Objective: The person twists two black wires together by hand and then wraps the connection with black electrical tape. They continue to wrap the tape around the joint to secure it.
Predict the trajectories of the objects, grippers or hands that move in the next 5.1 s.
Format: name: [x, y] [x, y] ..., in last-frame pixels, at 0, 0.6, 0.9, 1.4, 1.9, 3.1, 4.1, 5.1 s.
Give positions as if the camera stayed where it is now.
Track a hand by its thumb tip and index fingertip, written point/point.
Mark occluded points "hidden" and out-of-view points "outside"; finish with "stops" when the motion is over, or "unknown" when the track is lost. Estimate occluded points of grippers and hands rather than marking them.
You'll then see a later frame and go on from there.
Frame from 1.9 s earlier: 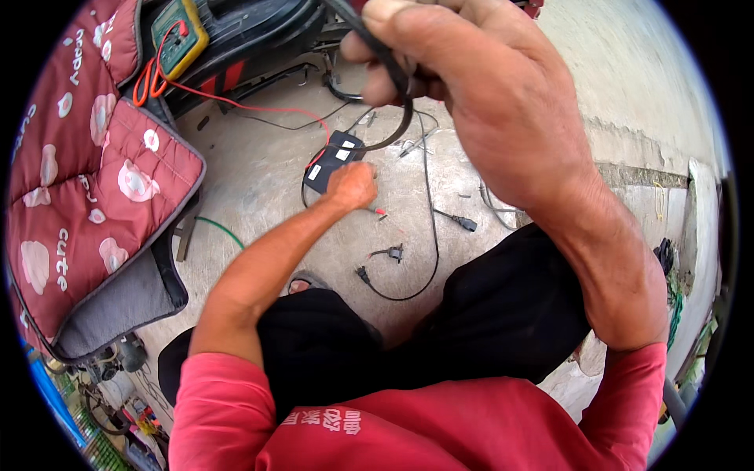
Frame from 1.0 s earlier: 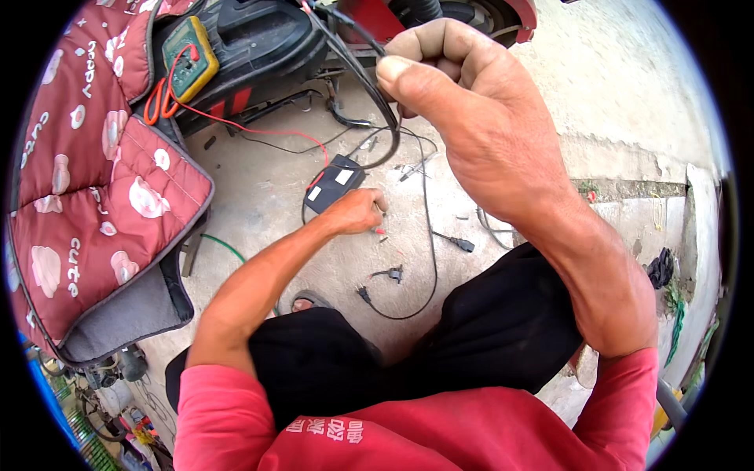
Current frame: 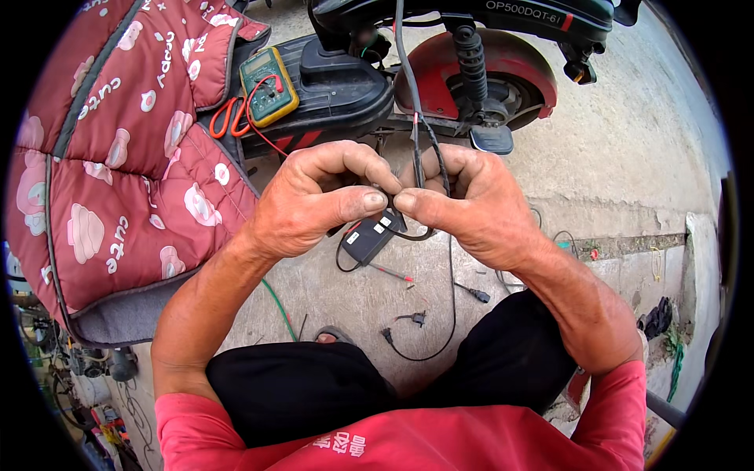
spliced black and grey cable: [419, 159] [435, 156] [434, 155] [435, 152] [432, 152] [435, 148] [449, 124] [491, 126]
short grey cable sheath piece: [395, 212] [394, 195] [394, 193] [397, 163] [400, 160] [411, 167] [403, 152] [428, 283]
left hand: [378, 203]/[386, 189] [385, 184]/[379, 166] [389, 179]/[383, 156] [389, 168]/[390, 160] [389, 171]/[396, 156] [391, 175]/[399, 170] [396, 158]/[395, 157] [414, 266]/[417, 264]
right hand: [400, 202]/[408, 192] [412, 203]/[422, 198] [414, 191]/[423, 188] [413, 189]/[413, 186] [409, 187]/[411, 181] [414, 173]/[435, 189] [425, 155]/[430, 161] [460, 171]/[466, 162]

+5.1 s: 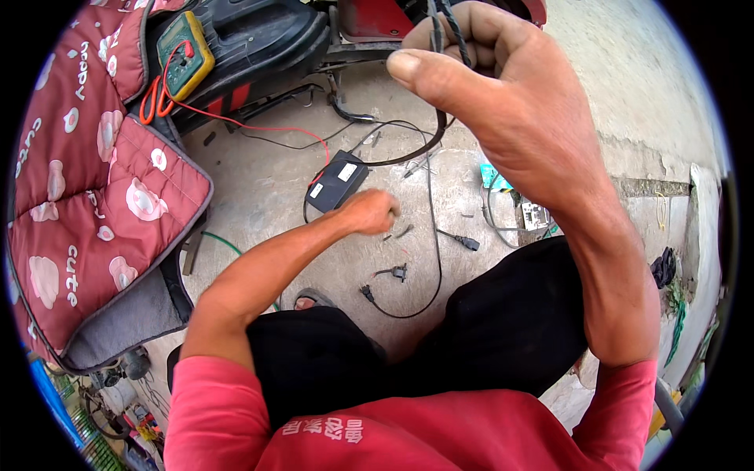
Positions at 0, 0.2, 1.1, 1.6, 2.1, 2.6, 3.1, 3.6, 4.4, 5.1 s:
spliced black and grey cable: [439, 35] [480, 39] [437, 54] [328, 85] [289, 96] [293, 95] [298, 95] [305, 86] [303, 94] [306, 93]
roll of black electrical tape: hidden hidden hidden [264, 258] hidden hidden hidden hidden hidden [266, 179]
short grey cable sheath piece: [376, 139] [376, 139] [362, 152] [307, 206] [240, 199] [258, 174] [264, 161] [263, 115] [239, 106] [237, 95]
left hand: [388, 215]/[392, 212] [388, 162]/[386, 162] [421, 204]/[428, 198] [327, 216]/[349, 195] [293, 198]/[315, 179] [301, 176]/[322, 170] [300, 150]/[320, 154] [294, 138]/[300, 140] [284, 122]/[294, 122] [294, 118]/[301, 121]
right hand: [391, 109]/[409, 93] [442, 69]/[451, 65] [439, 92]/[445, 69] [373, 118]/[370, 69] [317, 163]/[324, 142] [320, 134]/[331, 134] [318, 122]/[337, 119] [319, 168]/[349, 132] [324, 139]/[340, 143] [322, 124]/[333, 133]

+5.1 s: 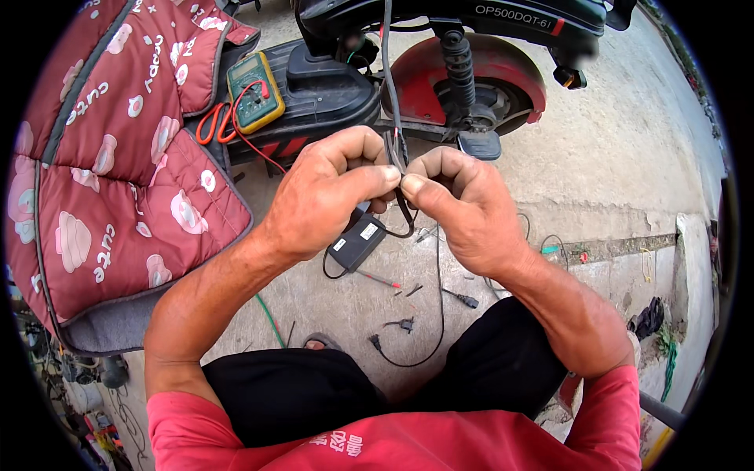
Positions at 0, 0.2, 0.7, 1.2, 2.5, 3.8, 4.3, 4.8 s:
spliced black and grey cable: [399, 159] [405, 158] [406, 164] [405, 166] [411, 162] [423, 148] [420, 156] [417, 156]
short grey cable sheath piece: [390, 151] [394, 143] [403, 161] [406, 163] [413, 162] [423, 148] [421, 156] [418, 158]
left hand: [392, 174]/[390, 177] [389, 166]/[382, 175] [391, 183]/[374, 185] [390, 185]/[380, 186] [398, 183]/[402, 188] [416, 160]/[413, 151] [408, 156]/[405, 155] [407, 147]/[407, 160]
right hand: [410, 182]/[409, 189] [410, 190]/[410, 181] [412, 198]/[412, 183] [409, 194]/[410, 184] [421, 189]/[422, 176] [421, 180]/[417, 170] [423, 186]/[416, 175] [419, 189]/[424, 153]

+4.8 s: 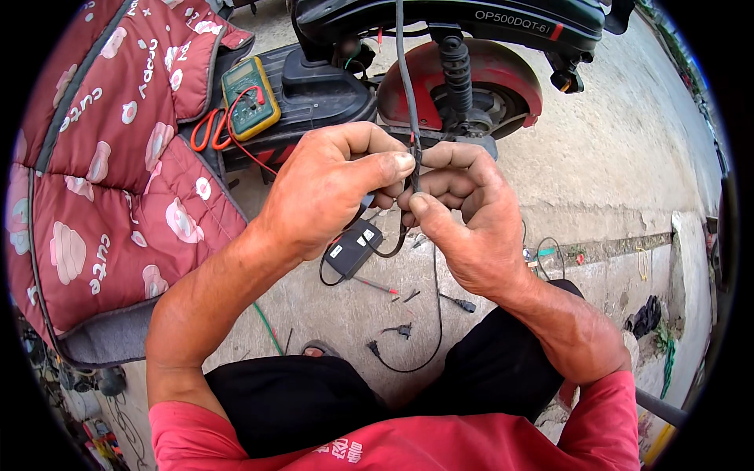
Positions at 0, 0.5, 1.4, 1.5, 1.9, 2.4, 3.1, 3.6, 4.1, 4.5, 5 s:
spliced black and grey cable: [416, 165] [416, 158] [400, 223] [396, 223] [396, 223] [400, 213] [400, 194] [408, 184] [406, 178] [406, 177] [403, 156]
roll of black electrical tape: [359, 210] [367, 190] [351, 216] [351, 218] [350, 220] [356, 213] [359, 201] [362, 199] [356, 210] [354, 211] hidden
short grey cable sheath piece: [417, 167] [417, 159] hidden hidden hidden hidden [407, 180] [416, 180] [410, 188] [416, 172] [423, 152]
left hand: [407, 157]/[406, 169] [408, 147]/[409, 164] [418, 194]/[414, 198] [422, 197]/[419, 199] [419, 198]/[417, 197] [424, 194]/[416, 198] [415, 181]/[407, 192] [417, 171]/[413, 181] [409, 158]/[406, 172] [406, 159]/[402, 174] [407, 172]/[397, 170]
right hand: [418, 199]/[424, 162] [415, 195]/[423, 151] [406, 221]/[407, 207] [408, 223]/[407, 210] [419, 209]/[408, 211] [413, 220]/[415, 222] [410, 213]/[411, 210] [418, 199]/[411, 197] [416, 196]/[415, 198] [414, 194]/[417, 196] [420, 179]/[416, 184]

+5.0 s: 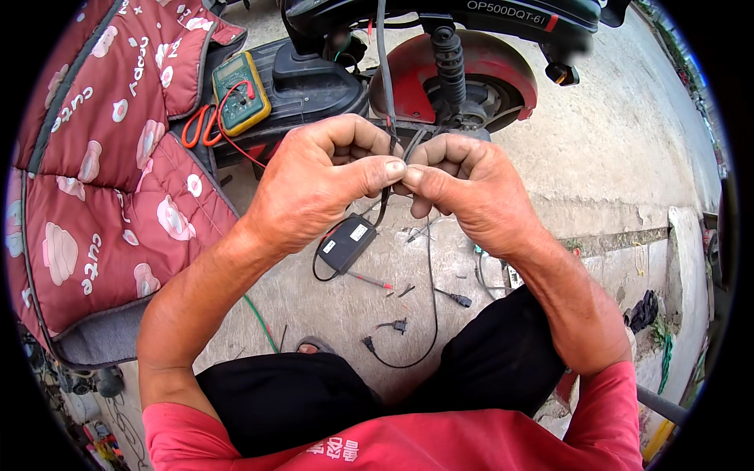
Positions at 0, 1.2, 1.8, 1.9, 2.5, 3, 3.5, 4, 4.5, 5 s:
spliced black and grey cable: [392, 147] [388, 143] [400, 141] [400, 142] [401, 147] [402, 148] [409, 148] [400, 160] [410, 158] [409, 158]
short grey cable sheath piece: [413, 144] [419, 148] [418, 142] [416, 143] [412, 149] [415, 147] [425, 153] [409, 159] [411, 165] [416, 168]
left hand: [396, 164]/[387, 162] [389, 154]/[388, 159] [394, 158]/[395, 153] [395, 162]/[394, 154] [397, 164]/[392, 150] [388, 179]/[385, 158] [402, 206]/[386, 204] [380, 177]/[381, 165] [400, 169]/[402, 157] [404, 160]/[398, 163]
right hand: [410, 171]/[407, 176] [409, 155]/[420, 172] [412, 166]/[420, 179] [411, 167]/[418, 181] [403, 171]/[410, 190] [401, 170]/[412, 186] [410, 175]/[414, 180] [406, 187]/[400, 185] [405, 190]/[406, 197] [405, 189]/[406, 193]

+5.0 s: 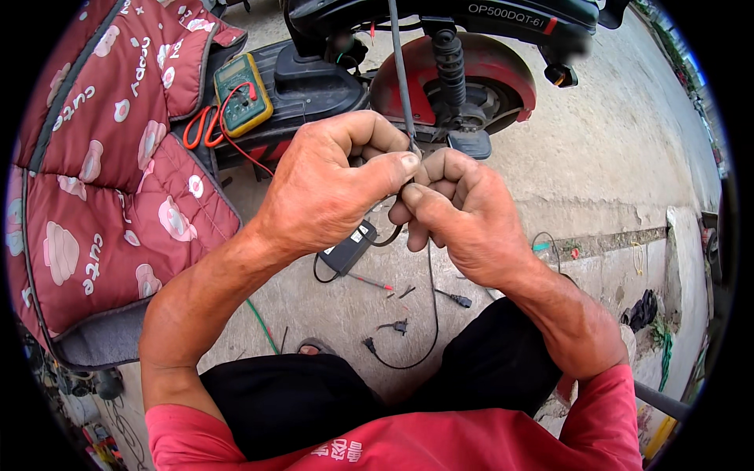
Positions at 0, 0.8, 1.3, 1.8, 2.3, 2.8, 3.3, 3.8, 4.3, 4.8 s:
spliced black and grey cable: [412, 159] [427, 164] [432, 164] [424, 164] [423, 162] [418, 157] [415, 164] [413, 163] [416, 167] [420, 173]
roll of black electrical tape: hidden [376, 205] [372, 207] [367, 203] [374, 198] [379, 192] [387, 210] [383, 210] [382, 212] [384, 222]
left hand: [407, 161]/[401, 163] [431, 152]/[425, 154] [428, 157]/[428, 160] [423, 156]/[422, 156] [412, 135]/[418, 159] [365, 94]/[413, 112] [384, 106]/[415, 111] [388, 107]/[414, 121] [389, 108]/[417, 130] [410, 120]/[425, 146]
right hand: [409, 189]/[409, 193] [432, 188]/[420, 191] [440, 186]/[426, 190] [435, 192]/[424, 191] [434, 186]/[425, 186] [429, 190]/[430, 181] [423, 192]/[429, 177] [421, 193]/[416, 182] [416, 204]/[418, 182] [408, 214]/[418, 179]

